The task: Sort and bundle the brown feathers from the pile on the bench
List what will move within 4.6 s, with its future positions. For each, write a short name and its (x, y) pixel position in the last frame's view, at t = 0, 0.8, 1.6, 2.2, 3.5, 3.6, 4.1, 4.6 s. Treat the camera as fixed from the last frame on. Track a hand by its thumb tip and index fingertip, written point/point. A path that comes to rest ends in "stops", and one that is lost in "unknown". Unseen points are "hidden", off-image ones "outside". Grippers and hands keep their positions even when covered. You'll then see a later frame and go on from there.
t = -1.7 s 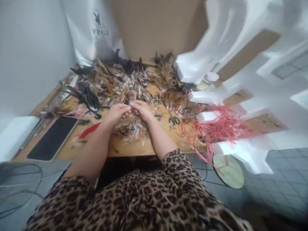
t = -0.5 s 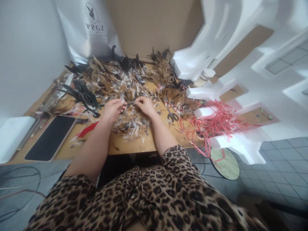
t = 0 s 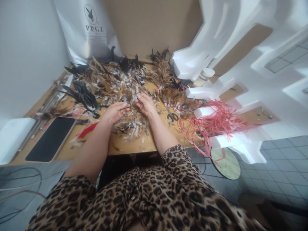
bunch of brown feathers: (126, 98) (122, 98) (125, 99) (125, 98) (124, 97) (124, 97) (113, 93) (115, 94)
left hand: (127, 105)/(127, 104) (122, 100)/(122, 99) (124, 101)/(124, 100) (127, 104)/(127, 103) (127, 105)/(126, 105) (126, 104)/(126, 104) (117, 98)/(116, 99) (120, 100)/(118, 99)
right hand: (137, 95)/(139, 97) (128, 100)/(130, 101) (128, 106)/(129, 106) (128, 103)/(129, 102) (127, 105)/(128, 105) (127, 105)/(128, 107) (129, 110)/(130, 111) (137, 111)/(134, 109)

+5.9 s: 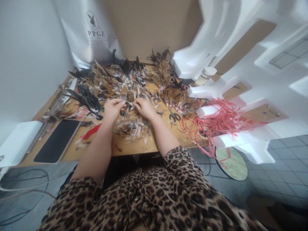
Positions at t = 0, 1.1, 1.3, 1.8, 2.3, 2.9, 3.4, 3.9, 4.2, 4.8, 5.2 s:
bunch of brown feathers: (123, 97) (123, 97) (127, 98) (128, 100) (121, 97) (127, 100) (127, 100) (126, 98) (128, 99) (128, 100) (122, 98)
left hand: (126, 102)/(124, 102) (127, 102)/(126, 102) (129, 105)/(129, 104) (131, 107)/(131, 107) (124, 102)/(123, 103) (130, 106)/(130, 105) (129, 106)/(130, 104) (128, 104)/(127, 104) (130, 105)/(129, 105) (132, 108)/(132, 107) (126, 102)/(125, 104)
right hand: (135, 104)/(134, 105) (129, 103)/(129, 103) (132, 101)/(132, 102) (131, 103)/(132, 104) (133, 112)/(133, 113) (131, 103)/(132, 103) (130, 103)/(131, 103) (130, 102)/(131, 103) (130, 102)/(133, 104) (130, 103)/(131, 104) (143, 100)/(142, 101)

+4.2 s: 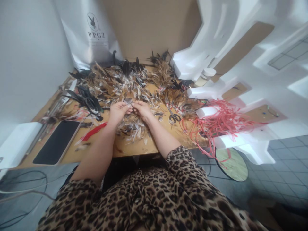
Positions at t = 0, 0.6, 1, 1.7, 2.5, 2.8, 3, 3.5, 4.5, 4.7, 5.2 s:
bunch of brown feathers: (128, 99) (128, 101) (123, 98) (122, 98) (129, 101) (129, 101) (127, 100) (111, 94) (128, 101) stops
brown feather: hidden hidden hidden (134, 104) (134, 96) hidden hidden hidden hidden hidden hidden
left hand: (131, 106)/(130, 106) (132, 109)/(132, 108) (126, 103)/(125, 105) (125, 103)/(125, 105) (132, 108)/(132, 106) (132, 108)/(132, 107) (131, 107)/(131, 106) (112, 96)/(114, 96) (131, 108)/(130, 107) stops
right hand: (131, 103)/(133, 105) (130, 104)/(132, 105) (143, 101)/(143, 102) (140, 104)/(139, 105) (133, 102)/(136, 103) (132, 103)/(134, 105) (132, 102)/(133, 105) (139, 102)/(138, 102) (136, 100)/(137, 101) (133, 101)/(134, 103) (130, 103)/(131, 104)

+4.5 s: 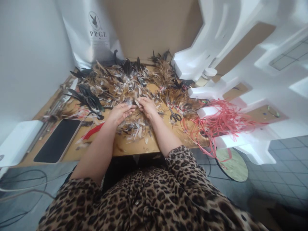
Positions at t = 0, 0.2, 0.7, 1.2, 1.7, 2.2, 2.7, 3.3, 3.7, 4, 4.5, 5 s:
right hand: (137, 99)/(138, 100) (134, 100)/(135, 102) (132, 103)/(132, 103) (132, 100)/(131, 101) (131, 104)/(132, 102) (132, 103)/(133, 99) (132, 103)/(132, 99) (135, 98)/(134, 99) (136, 97)/(134, 97) (137, 97)/(136, 96) (132, 101)/(131, 99) (132, 102)/(133, 102)

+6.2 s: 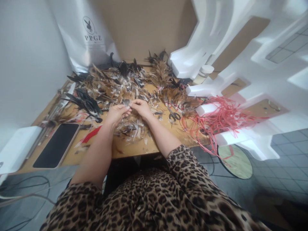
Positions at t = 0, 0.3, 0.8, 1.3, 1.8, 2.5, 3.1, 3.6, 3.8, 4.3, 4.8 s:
brown feather: hidden hidden hidden hidden hidden hidden hidden hidden hidden (151, 103) (134, 101)
left hand: (130, 108)/(130, 108) (131, 108)/(131, 108) (126, 104)/(126, 103) (128, 106)/(128, 104) (130, 108)/(130, 109) (130, 109)/(131, 109) (130, 109)/(131, 109) (130, 109)/(131, 110) (130, 107)/(130, 108) (128, 106)/(129, 104) (131, 108)/(132, 107)
right hand: (130, 104)/(131, 105) (129, 104)/(131, 105) (126, 107)/(125, 101) (128, 108)/(126, 103) (127, 106)/(128, 107) (128, 103)/(133, 107) (127, 103)/(132, 107) (129, 104)/(133, 107) (131, 102)/(132, 104) (149, 109)/(152, 110) (134, 102)/(135, 103)

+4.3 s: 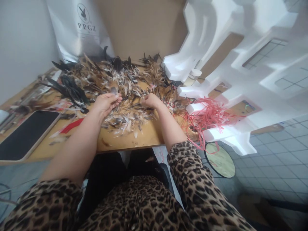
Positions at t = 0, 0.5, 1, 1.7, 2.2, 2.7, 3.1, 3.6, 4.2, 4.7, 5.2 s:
bunch of brown feathers: (115, 90) (117, 93) (118, 93) (117, 92) (111, 90) (109, 88) (109, 88) (110, 88) (116, 92) stops
brown feather: (143, 98) (126, 92) hidden hidden hidden hidden hidden hidden hidden hidden hidden
brown feather: hidden hidden hidden hidden hidden hidden hidden (147, 104) (129, 96) (125, 92) hidden
left hand: (119, 97)/(120, 96) (123, 99)/(123, 99) (124, 101)/(124, 100) (122, 100)/(123, 100) (116, 96)/(117, 95) (115, 94)/(115, 93) (115, 94)/(116, 92) (117, 95)/(117, 94) (122, 98)/(122, 98) stops
right hand: (141, 103)/(144, 105) (125, 92)/(127, 95) (122, 94)/(124, 97) (123, 98)/(125, 99) (130, 104)/(131, 106) (131, 96)/(130, 96) (134, 93)/(137, 99) (148, 108)/(149, 105) (131, 95)/(133, 98) (125, 97)/(125, 100) (123, 96)/(125, 97)

